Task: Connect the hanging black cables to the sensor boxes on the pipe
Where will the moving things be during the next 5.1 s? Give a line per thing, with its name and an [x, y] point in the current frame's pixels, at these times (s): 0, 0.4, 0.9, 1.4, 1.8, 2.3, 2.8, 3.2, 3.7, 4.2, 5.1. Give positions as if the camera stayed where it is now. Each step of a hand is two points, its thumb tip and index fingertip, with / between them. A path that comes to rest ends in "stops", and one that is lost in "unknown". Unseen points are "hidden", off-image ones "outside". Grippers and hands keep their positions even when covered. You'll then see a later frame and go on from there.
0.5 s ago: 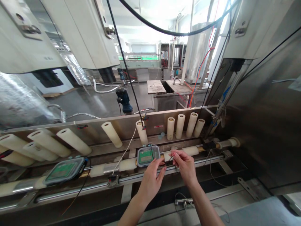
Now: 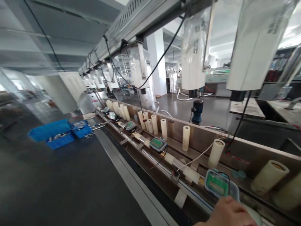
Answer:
long black cable with connector: [243, 116] [243, 116] [243, 116] [243, 116] [243, 116] [243, 116] [243, 116] [243, 116] [243, 116] [243, 116] [264, 105]
short black sensor lead wire: [229, 182] [229, 188] [240, 192] [244, 195] [243, 195] [243, 196] [244, 196] [244, 194] [244, 193] [244, 189] [247, 191]
left hand: outside [243, 223]/[245, 224] [241, 206]/[238, 203] [243, 206]/[240, 210] [244, 207]/[239, 206] [240, 204]/[237, 207] [242, 207]/[239, 204] [244, 203]/[239, 200] [247, 205]/[245, 205] [245, 200]/[242, 199] [236, 186]/[238, 182]

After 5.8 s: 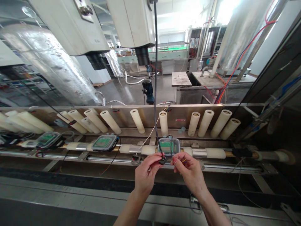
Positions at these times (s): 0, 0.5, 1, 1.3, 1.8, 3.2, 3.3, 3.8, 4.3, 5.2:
long black cable with connector: [156, 82] [160, 85] [158, 93] [159, 93] [158, 95] [154, 92] [154, 92] [152, 94] [151, 94] [154, 95]
left hand: [160, 163]/[161, 159] [162, 159]/[165, 153] [167, 154]/[166, 148] [168, 152]/[166, 148] [169, 155]/[167, 149] [168, 152]/[169, 146] [168, 152]/[169, 146] [167, 153]/[169, 147] stops
right hand: [174, 159]/[174, 163] [174, 157]/[175, 163] [177, 156]/[179, 162] [176, 156]/[177, 163] [176, 156]/[177, 161] [184, 155]/[181, 149] [185, 154]/[183, 148] [186, 157]/[181, 149] [185, 155]/[181, 152] [177, 158]/[175, 159]

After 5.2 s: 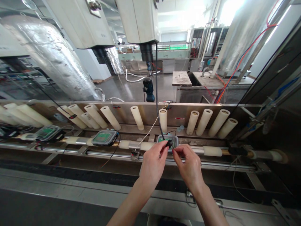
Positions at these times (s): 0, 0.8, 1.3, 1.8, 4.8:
left hand: [167, 148]/[169, 143] [168, 151]/[170, 144] [167, 151]/[169, 144] [166, 148]/[168, 144] [146, 135]/[151, 134]
right hand: [176, 152]/[174, 153] [173, 152]/[173, 154] [169, 157]/[173, 149] [172, 157]/[169, 156] unknown

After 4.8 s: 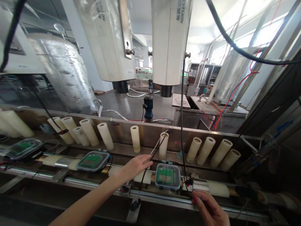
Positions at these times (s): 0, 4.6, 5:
white cable with black connector: [152, 154] [158, 159] [154, 161]
left hand: [146, 164]/[153, 163] [166, 147]/[165, 150] [158, 156]/[157, 159]

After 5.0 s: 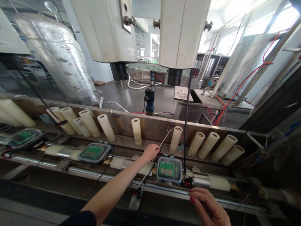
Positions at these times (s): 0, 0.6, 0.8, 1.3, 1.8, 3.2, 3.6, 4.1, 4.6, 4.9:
long black cable with connector: [186, 119] [183, 118] [183, 116] [185, 117] [183, 112] stops
white cable with black connector: [156, 154] [157, 165] [160, 170] [156, 172] [166, 170] [167, 166] stops
short black sensor lead wire: [182, 171] [176, 170] [181, 169] [180, 169] [178, 167] stops
left hand: [159, 150]/[158, 153] [145, 203]/[145, 186] outside/[145, 215] outside/[135, 225] [153, 224]/[150, 213] [155, 208]/[150, 204] [155, 206]/[151, 205] [157, 207]/[153, 205] [157, 207]/[153, 201] [158, 210]/[156, 204]
right hand: [192, 203]/[189, 201] [172, 214]/[164, 207] [167, 206]/[163, 203] [168, 211]/[163, 207] [166, 210]/[162, 209] [166, 213]/[162, 214] [165, 211]/[163, 214] [164, 209]/[162, 213] [167, 210]/[162, 207] [168, 210]/[165, 210]

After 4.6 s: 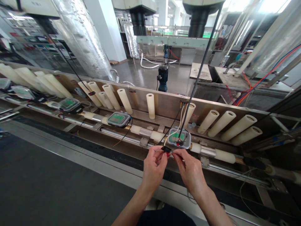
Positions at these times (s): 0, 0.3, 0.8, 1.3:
left hand: [167, 154]/[164, 150] [168, 156]/[166, 152] [171, 158]/[171, 154] [173, 159]/[173, 154]
right hand: [175, 156]/[171, 154] [176, 157]/[173, 157] [178, 157]/[176, 157] [180, 157]/[178, 158]

